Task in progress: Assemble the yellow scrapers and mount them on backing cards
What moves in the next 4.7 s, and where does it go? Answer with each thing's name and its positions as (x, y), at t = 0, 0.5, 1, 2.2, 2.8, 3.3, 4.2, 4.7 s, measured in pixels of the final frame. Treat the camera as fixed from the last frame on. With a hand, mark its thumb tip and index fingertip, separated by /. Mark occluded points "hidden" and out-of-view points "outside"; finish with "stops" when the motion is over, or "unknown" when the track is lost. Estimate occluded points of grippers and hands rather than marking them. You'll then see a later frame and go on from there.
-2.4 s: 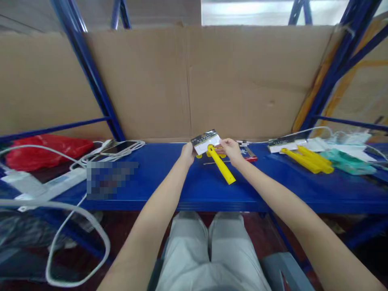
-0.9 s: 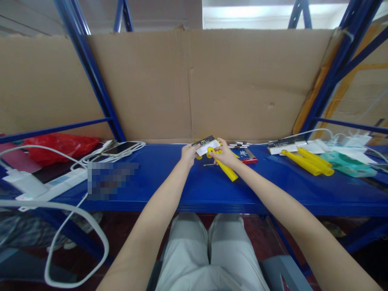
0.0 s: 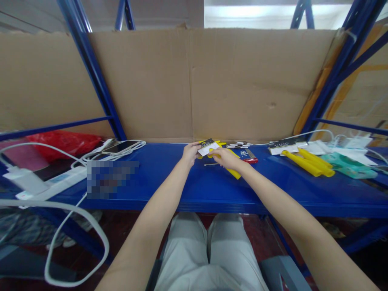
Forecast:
yellow scraper on backing card: (215, 153) (222, 150) (266, 138) (297, 148) (302, 153) stops
yellow scraper handle: hidden hidden (200, 147) (200, 147) (200, 148) (197, 148) (197, 129) (191, 133)
left hand: (202, 146)/(201, 141) (205, 141)/(203, 143) (203, 146)/(200, 142) (205, 148)/(206, 147) (203, 155)/(197, 150) (200, 153)/(197, 153) (203, 138)/(203, 137) (202, 145)/(198, 139)
right hand: (213, 156)/(207, 156) (220, 151)/(214, 149) (262, 140)/(259, 136) (294, 149)/(289, 148) (258, 145)/(253, 144) (253, 147)/(249, 147) stops

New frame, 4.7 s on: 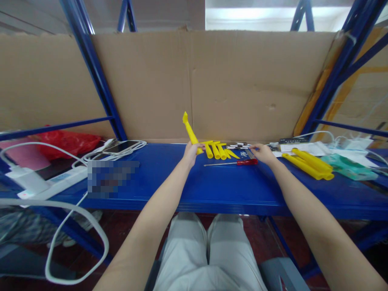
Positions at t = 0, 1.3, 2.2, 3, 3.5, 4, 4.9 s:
yellow scraper handle: (191, 133) (189, 160) (190, 161) (191, 160) (191, 160) (191, 160) (196, 160)
red-handled screwdriver: (236, 163) (236, 163) (241, 164) (250, 163) stops
left hand: (202, 146)/(199, 140) (203, 153)/(201, 153) (205, 155)/(203, 153) (206, 155)/(205, 154) (206, 156)/(205, 155) (206, 156)/(205, 154) (210, 156)/(210, 153)
right hand: (252, 149)/(248, 149) (252, 150)/(248, 149) (243, 162)/(244, 163) (252, 157)/(254, 159) (250, 159)/(256, 158) unknown

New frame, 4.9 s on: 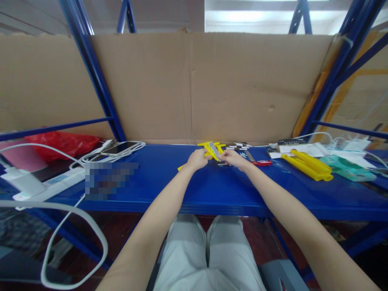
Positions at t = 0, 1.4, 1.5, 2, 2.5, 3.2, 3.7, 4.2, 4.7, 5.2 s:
small yellow clamp plate: hidden hidden hidden hidden (229, 153) (229, 153) (231, 154) (232, 151) (237, 146) (229, 149)
left hand: (209, 157)/(209, 154) (212, 157)/(216, 147) (211, 157)/(216, 149) (211, 157)/(217, 149) (210, 157)/(214, 151) (206, 157)/(210, 150) (208, 158)/(212, 151) (209, 157)/(212, 151) stops
right hand: (219, 157)/(222, 160) (219, 155)/(220, 157) (218, 156)/(219, 157) (219, 155)/(220, 157) (223, 150)/(224, 152) (232, 157)/(233, 158) (236, 156)/(235, 157) (238, 154)/(237, 153) (236, 143)/(236, 146) (229, 150)/(229, 148)

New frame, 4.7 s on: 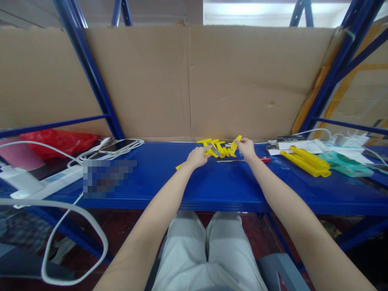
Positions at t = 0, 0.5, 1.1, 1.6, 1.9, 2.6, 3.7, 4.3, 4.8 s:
small yellow clamp plate: (236, 143) (228, 146) (219, 154) (219, 156) (220, 157) (220, 156) (218, 152) stops
left hand: (208, 155)/(211, 147) (211, 158)/(213, 146) (213, 161)/(214, 146) (214, 162)/(214, 147) (215, 161)/(214, 146) (215, 158)/(218, 153) (212, 156)/(217, 149) stops
right hand: (235, 141)/(235, 143) (228, 147)/(228, 145) (217, 149)/(222, 152) (216, 152)/(221, 154) (216, 153)/(224, 153) (218, 152)/(220, 149) (216, 151)/(219, 153) (214, 152)/(218, 155) (225, 147)/(225, 150)

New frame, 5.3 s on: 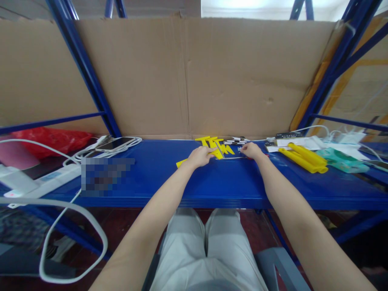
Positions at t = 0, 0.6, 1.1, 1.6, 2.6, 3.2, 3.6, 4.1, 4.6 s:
small yellow clamp plate: (217, 150) (217, 155) (218, 152) (210, 141) (214, 147) (214, 147) (214, 145) (215, 147) (214, 143)
left hand: (213, 155)/(216, 148) (213, 158)/(216, 152) (214, 156)/(216, 150) (209, 144)/(212, 145) (211, 153)/(215, 147) (210, 153)/(214, 147) (212, 154)/(215, 149) (210, 151)/(213, 146) (209, 151)/(215, 143)
right hand: (242, 151)/(240, 152) (239, 153)/(239, 153) (239, 153)/(240, 154) (237, 150)/(236, 151) (216, 150)/(217, 153) (216, 150)/(217, 152) (217, 152)/(217, 154) (217, 148)/(218, 145) (216, 148)/(217, 148)

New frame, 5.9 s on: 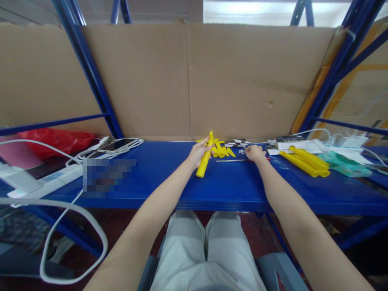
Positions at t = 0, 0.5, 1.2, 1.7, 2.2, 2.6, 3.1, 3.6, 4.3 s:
small yellow clamp plate: (212, 138) (214, 139) (215, 140) (217, 143) (217, 143) (218, 144) (218, 145) stops
left hand: (211, 147)/(209, 134) (212, 148)/(210, 135) (213, 149)/(210, 136) (214, 151)/(213, 140) (214, 151)/(214, 140) (214, 152)/(214, 141) (216, 153)/(218, 144) stops
right hand: (247, 153)/(243, 152) (246, 152)/(242, 153) (242, 153)/(239, 154) (240, 154)/(238, 155) (241, 153)/(238, 154) (240, 151)/(237, 152) (222, 144)/(222, 146) stops

